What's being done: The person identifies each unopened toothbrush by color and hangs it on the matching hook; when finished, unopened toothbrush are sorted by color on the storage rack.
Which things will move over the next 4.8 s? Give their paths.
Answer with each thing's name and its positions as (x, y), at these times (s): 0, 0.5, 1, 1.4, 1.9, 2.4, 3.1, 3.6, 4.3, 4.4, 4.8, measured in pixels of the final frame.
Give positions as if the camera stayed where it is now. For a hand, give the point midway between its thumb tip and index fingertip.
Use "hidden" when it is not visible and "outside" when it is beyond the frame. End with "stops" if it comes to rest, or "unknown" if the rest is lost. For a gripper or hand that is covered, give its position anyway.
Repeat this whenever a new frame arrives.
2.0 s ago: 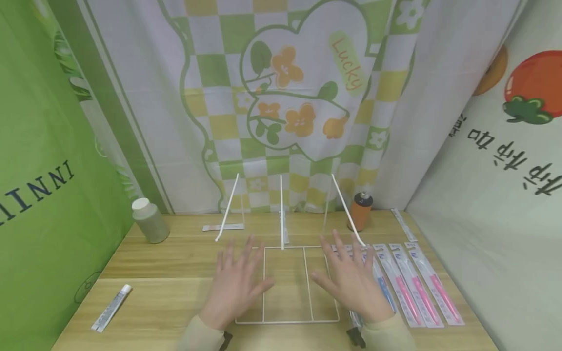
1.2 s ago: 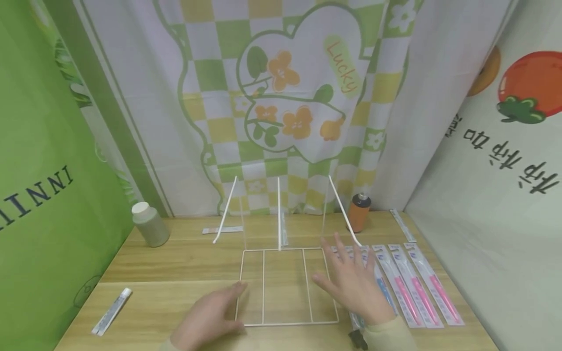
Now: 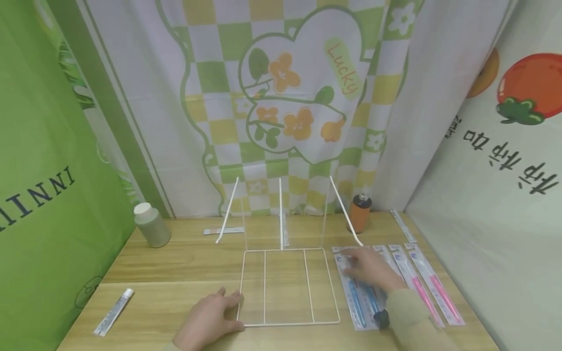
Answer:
blue toothbrush in packaging: (350, 289) (350, 288) (350, 289) (350, 285) (340, 277) (320, 274) (297, 292) (291, 288) (284, 251) (283, 244) (282, 227)
right hand: (345, 259) (345, 259) (345, 257) (346, 251) (340, 246) (321, 244) (301, 269) (294, 269) (289, 232) (289, 226) (288, 208)

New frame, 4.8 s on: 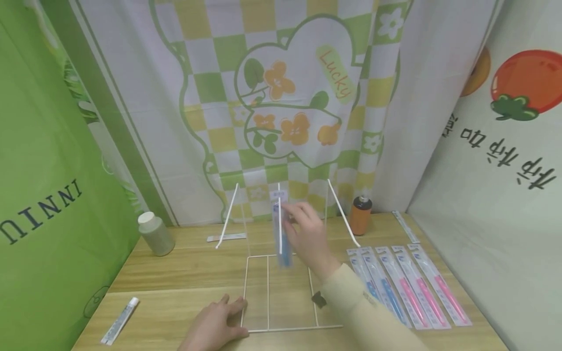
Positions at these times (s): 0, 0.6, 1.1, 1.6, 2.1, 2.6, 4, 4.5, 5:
blue toothbrush in packaging: (282, 230) (281, 218) stops
right hand: (287, 212) (286, 204) (286, 203) (286, 205) (299, 212) (337, 223) (360, 259) stops

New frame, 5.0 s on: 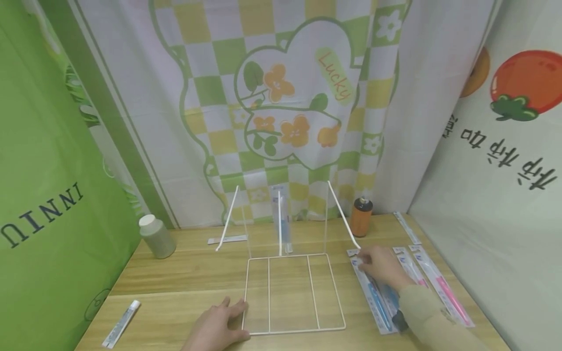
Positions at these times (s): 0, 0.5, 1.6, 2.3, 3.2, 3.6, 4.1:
blue toothbrush in packaging: (369, 291) (370, 289) (367, 286) (338, 288) (298, 298) (291, 290) (284, 257)
right hand: (361, 261) (361, 259) (357, 254) (334, 257) (300, 273) (292, 267) (288, 236)

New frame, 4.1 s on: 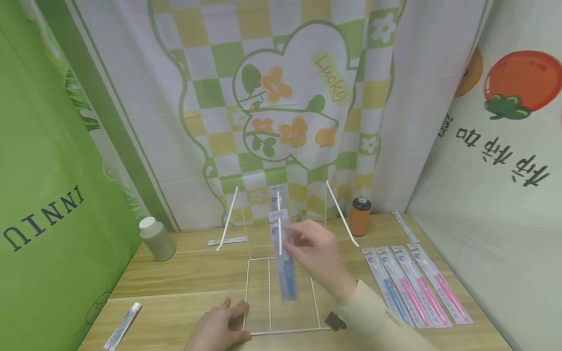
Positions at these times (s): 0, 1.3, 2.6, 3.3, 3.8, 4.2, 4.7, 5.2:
blue toothbrush in packaging: (284, 256) (283, 226) stops
right hand: (288, 235) (288, 215) (373, 237) (378, 253) (377, 259) (378, 259) (377, 255) (373, 249)

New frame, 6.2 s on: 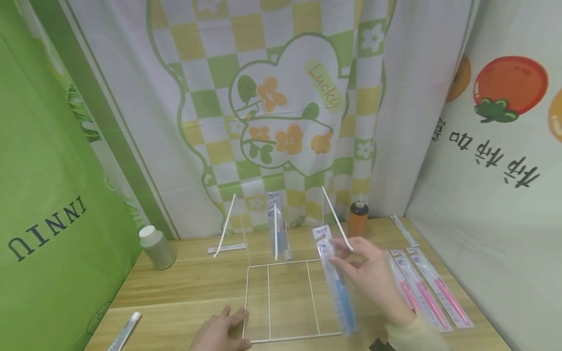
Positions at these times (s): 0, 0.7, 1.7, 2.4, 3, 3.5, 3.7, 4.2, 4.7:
blue toothbrush in packaging: (335, 281) (300, 297) (283, 273) (279, 246) (280, 240) (280, 240) (280, 240) (280, 234) (280, 234)
right hand: (334, 250) (301, 276) (284, 255) (284, 229) (284, 226) (284, 226) (284, 226) (292, 231) (333, 237)

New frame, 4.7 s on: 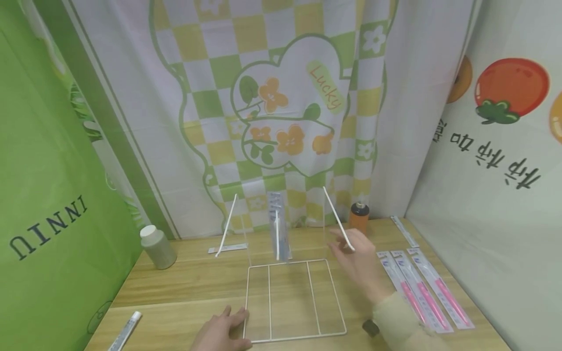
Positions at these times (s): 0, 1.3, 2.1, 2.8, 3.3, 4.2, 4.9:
pink toothbrush in packaging: (404, 291) (401, 290) (401, 291) (400, 289) (400, 287) (390, 280) (375, 273)
right hand: (334, 238) (388, 261) (389, 260) (390, 260) (388, 258) (381, 246) (378, 246)

